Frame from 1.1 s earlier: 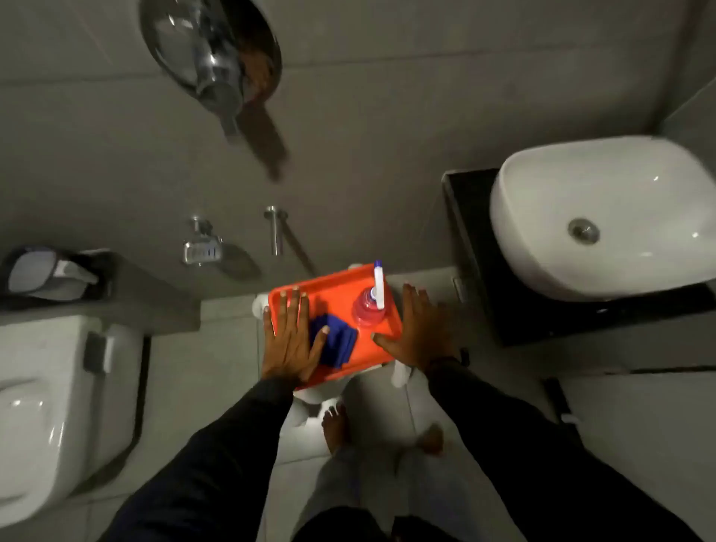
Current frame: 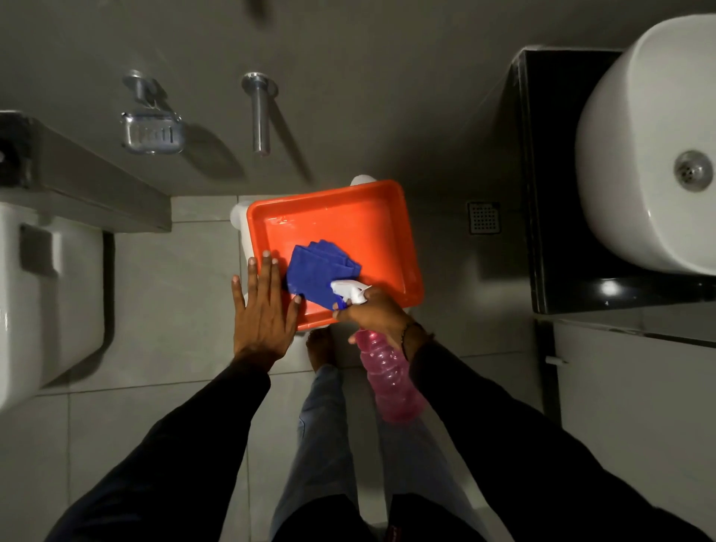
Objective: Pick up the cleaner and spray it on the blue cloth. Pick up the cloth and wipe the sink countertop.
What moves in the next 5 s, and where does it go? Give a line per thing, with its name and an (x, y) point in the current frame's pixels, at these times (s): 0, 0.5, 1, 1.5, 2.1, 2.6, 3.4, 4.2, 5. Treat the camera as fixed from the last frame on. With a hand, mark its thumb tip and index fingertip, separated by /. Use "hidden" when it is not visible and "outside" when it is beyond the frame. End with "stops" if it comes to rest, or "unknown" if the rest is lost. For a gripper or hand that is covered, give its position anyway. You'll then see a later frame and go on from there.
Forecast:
pink spray bottle: (383, 358) (383, 362) (393, 359) (386, 256) (386, 239) stops
folded blue cloth: (320, 273) (320, 273) (320, 273) (320, 273) (320, 273) (332, 278) (517, 318) (591, 303) (694, 301)
left hand: (298, 297)/(272, 262) (299, 295)/(271, 261) (301, 298)/(273, 261) (300, 298)/(272, 260) (304, 298)/(279, 259) (315, 276)/(325, 240) (496, 307)/(496, 299) (567, 280)/(547, 268) (688, 211)/(678, 159)
right hand: (334, 316)/(341, 299) (335, 307)/(356, 301) (347, 310)/(359, 308) (383, 213)/(387, 227) (371, 250)/(403, 234) (329, 282)/(349, 276) (528, 318)/(535, 333) (565, 350)/(579, 300) (711, 327)/(710, 283)

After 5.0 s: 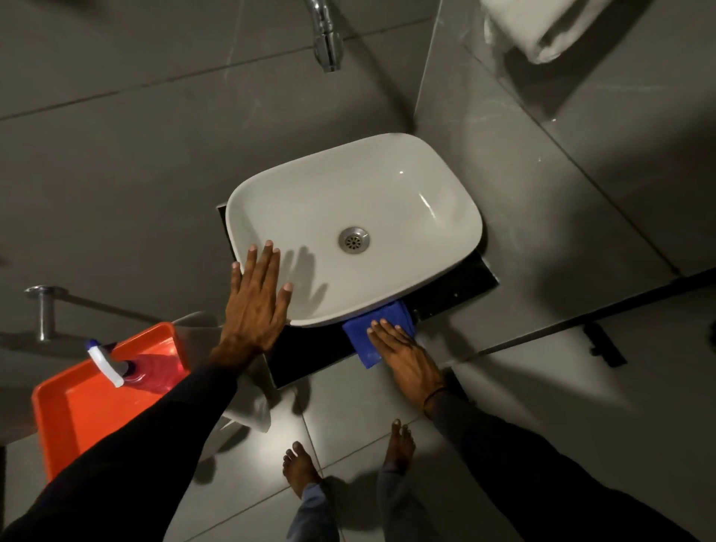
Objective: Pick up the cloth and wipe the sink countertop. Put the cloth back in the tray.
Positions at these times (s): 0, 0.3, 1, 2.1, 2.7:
folded blue cloth: (378, 332) (483, 281) (359, 346) (232, 433) (92, 428)
left hand: (284, 285)/(273, 254) (285, 285)/(270, 255) (279, 293)/(261, 259) (213, 451)/(217, 436) (69, 438)/(68, 440)
right hand: (407, 346)/(382, 315) (504, 303)/(480, 271) (360, 372)/(344, 335) (255, 424)/(265, 419) (114, 425)/(128, 417)

